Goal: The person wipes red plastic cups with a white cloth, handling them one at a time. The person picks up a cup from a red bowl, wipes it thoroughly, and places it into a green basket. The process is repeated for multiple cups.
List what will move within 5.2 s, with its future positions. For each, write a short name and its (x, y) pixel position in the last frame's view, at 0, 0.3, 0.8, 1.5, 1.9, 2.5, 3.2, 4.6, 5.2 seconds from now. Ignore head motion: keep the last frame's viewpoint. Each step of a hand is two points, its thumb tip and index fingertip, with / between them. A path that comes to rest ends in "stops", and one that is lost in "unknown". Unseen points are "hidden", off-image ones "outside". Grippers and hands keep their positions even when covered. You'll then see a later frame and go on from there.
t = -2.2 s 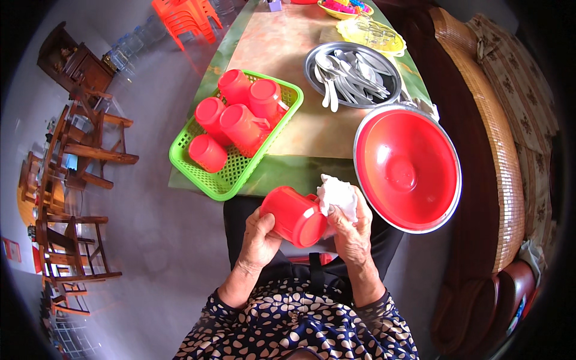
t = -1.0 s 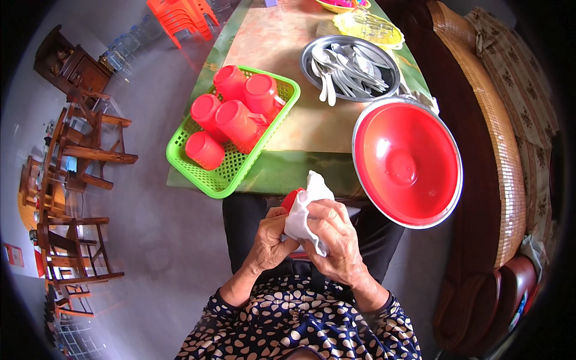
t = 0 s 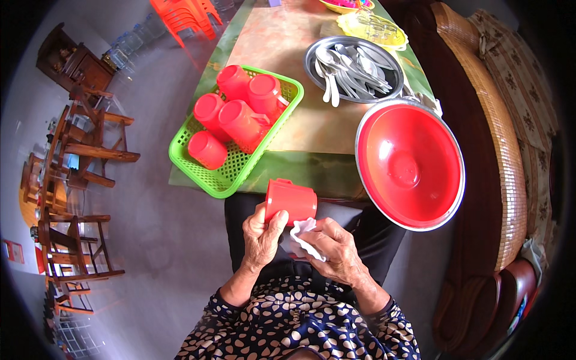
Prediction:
red plastic cup: (291, 203) (297, 206) (294, 208) (296, 214) (311, 231) (320, 237) (293, 203) (296, 207) (301, 205)
white cloth: (306, 238) (324, 198) (327, 205) (308, 214) (326, 198) (335, 200) (304, 221) (325, 209) (333, 206)
left hand: (285, 213)/(282, 200) (294, 216)/(290, 205) (287, 216)/(290, 210) (302, 231)/(302, 225) (308, 245)/(304, 238) (311, 255)/(309, 247) (300, 231)/(303, 213) (306, 231)/(304, 215) (309, 227)/(305, 207)
right hand: (311, 250)/(306, 232) (327, 220)/(323, 196) (325, 220)/(324, 205) (316, 231)/(309, 212) (324, 218)/(321, 207) (332, 209)/(326, 198) (300, 239)/(292, 223) (324, 217)/(323, 204) (324, 217)/(329, 205)

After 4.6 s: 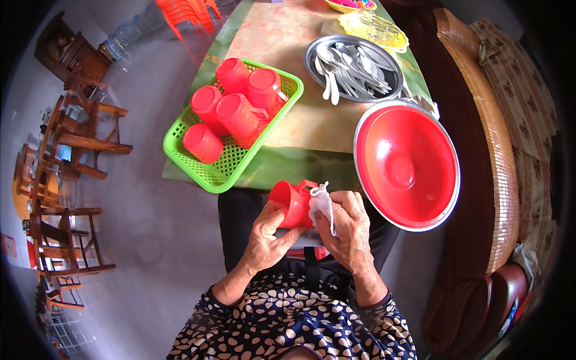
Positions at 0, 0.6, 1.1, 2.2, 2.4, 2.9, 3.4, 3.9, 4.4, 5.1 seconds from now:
red plastic cup: (292, 204) (298, 202) (292, 203) (315, 235) (315, 238) (311, 238) (299, 216) (279, 192) (286, 197) (280, 188)
white cloth: (322, 207) (332, 203) (306, 201) (321, 194) (321, 196) (326, 201) (328, 190) (349, 210) (320, 217) (307, 220)
left hand: (303, 229)/(301, 212) (306, 225)/(302, 205) (297, 232)/(302, 215) (312, 260)/(314, 250) (310, 267)/(311, 255) (308, 268)/(308, 251) (291, 241)/(290, 222) (276, 212)/(266, 189) (281, 222)/(277, 200) (280, 214)/(273, 191)
right hand: (321, 215)/(321, 202) (322, 214)/(327, 202) (304, 221)/(303, 193) (311, 208)/(308, 201) (315, 207)/(309, 201) (318, 218)/(310, 201) (345, 187)/(319, 179) (338, 213)/(350, 190) (312, 228)/(307, 207) (313, 211)/(300, 194)

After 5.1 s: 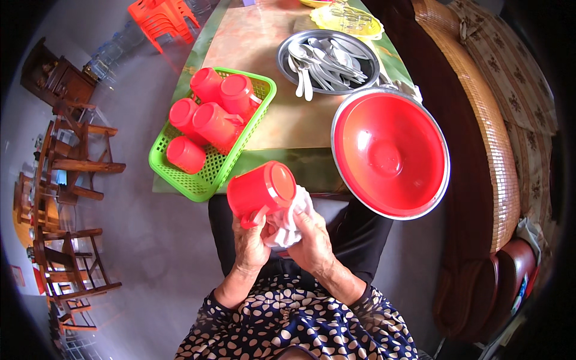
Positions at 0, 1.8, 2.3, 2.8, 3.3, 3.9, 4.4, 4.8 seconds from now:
red plastic cup: (262, 190) (260, 187) (256, 188) (267, 189) (264, 188) (273, 194) (230, 187) (209, 162)
white cloth: (290, 219) (288, 215) (291, 163) (299, 160) stops
left hand: (263, 215)/(256, 193) (240, 203)/(250, 183) (239, 203)/(239, 190) (248, 201)/(251, 184) (243, 200)/(251, 185) (258, 207)/(248, 188) (213, 202)/(204, 194) (197, 183)/(189, 177)
right hand: (295, 210)/(282, 194) (283, 213)/(285, 196) (290, 186)/(301, 142) (299, 191)/(305, 157) (294, 202)/(294, 177) (274, 212)/(290, 162) (256, 210)/(261, 154) (284, 114)/(285, 95)

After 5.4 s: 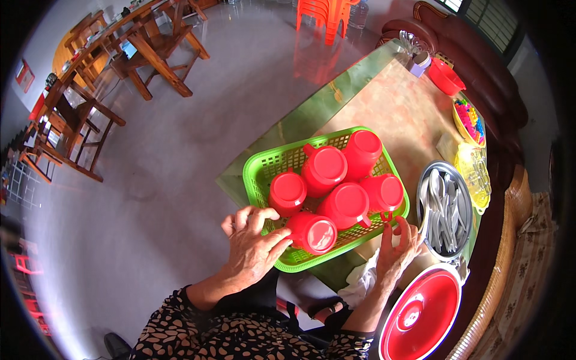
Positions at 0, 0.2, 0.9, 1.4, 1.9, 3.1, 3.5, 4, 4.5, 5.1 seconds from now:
red plastic cup: (383, 193) (383, 193) (398, 200) (374, 274) (362, 279) (350, 338) (345, 334) (350, 348) (347, 347) (346, 338)
white cloth: (362, 282) (362, 282) (362, 282) (362, 282) (367, 279) (357, 332) (345, 335) (359, 337) (359, 334) (351, 330)
left hand: (288, 244)/(287, 232) (288, 244)/(283, 226) (314, 269)/(319, 254) (336, 281)/(351, 265) (332, 283)/(346, 264) (328, 339)/(340, 330) (323, 337)/(336, 329) (323, 342)/(335, 337) (321, 344)/(332, 336) (330, 344)/(345, 296)
right hand: (386, 228)/(396, 219) (384, 224)/(391, 218) (400, 231)/(406, 227) (358, 297)/(374, 289) (362, 283)/(373, 275) (345, 337)/(363, 329) (331, 343)/(343, 340) (347, 340)/(363, 326) (349, 338)/(358, 322) (329, 336)/(355, 327)

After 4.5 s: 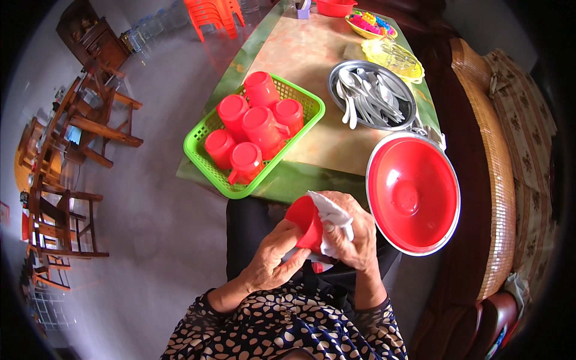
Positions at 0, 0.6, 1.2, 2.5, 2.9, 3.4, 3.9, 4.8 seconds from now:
red plastic cup: (308, 223) (304, 217) (302, 221) (286, 223) (284, 221) (283, 219) (293, 231) (285, 233)
white cloth: (331, 219) (323, 221) (335, 222) (326, 227) (306, 240) (302, 239) (324, 226) (318, 231)
left hand: (311, 253)/(312, 237) (312, 244)/(297, 192) (319, 256)/(293, 190) (293, 248)/(296, 202) (299, 249)/(302, 210) (291, 247)/(288, 199) (301, 259)/(292, 200) (296, 253)/(281, 203)
right hand: (321, 226)/(320, 206) (307, 237)/(320, 211) (322, 227)/(328, 201) (316, 231)/(318, 211) (293, 259)/(299, 233) (296, 259)/(289, 237) (311, 237)/(314, 206) (317, 237)/(313, 216)

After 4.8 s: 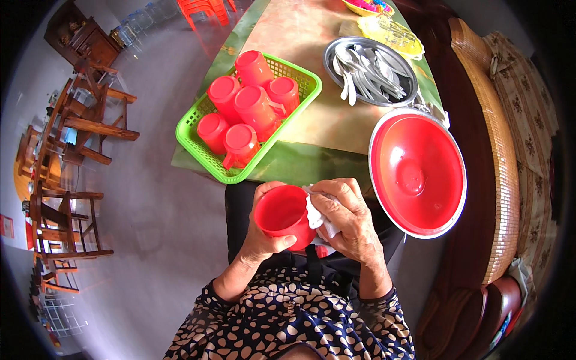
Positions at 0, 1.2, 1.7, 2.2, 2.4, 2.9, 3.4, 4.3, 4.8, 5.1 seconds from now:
red plastic cup: (285, 218) (284, 215) (279, 213) (282, 207) (277, 211) (277, 215) (274, 197) (279, 219) (298, 232) (291, 214)
white cloth: (320, 214) (316, 222) (312, 216) (315, 202) (304, 213) (312, 207) (294, 219) (308, 220) (328, 223) (307, 225)
left hand: (297, 239)/(280, 186) (275, 223)/(283, 182) (262, 215)/(280, 183) (270, 210)/(278, 179) (267, 214)/(275, 179) (244, 214)/(280, 183) (226, 191)/(277, 179) (247, 217)/(287, 185) (279, 225)/(289, 209) (304, 245)/(304, 229)
right hand: (318, 221)/(314, 199) (309, 234)/(304, 211) (304, 226)/(302, 198) (308, 201)/(306, 179) (297, 217)/(298, 189) (303, 204)/(299, 184) (286, 235)/(281, 218) (298, 224)/(297, 202) (316, 227)/(311, 209) (301, 223)/(294, 209)

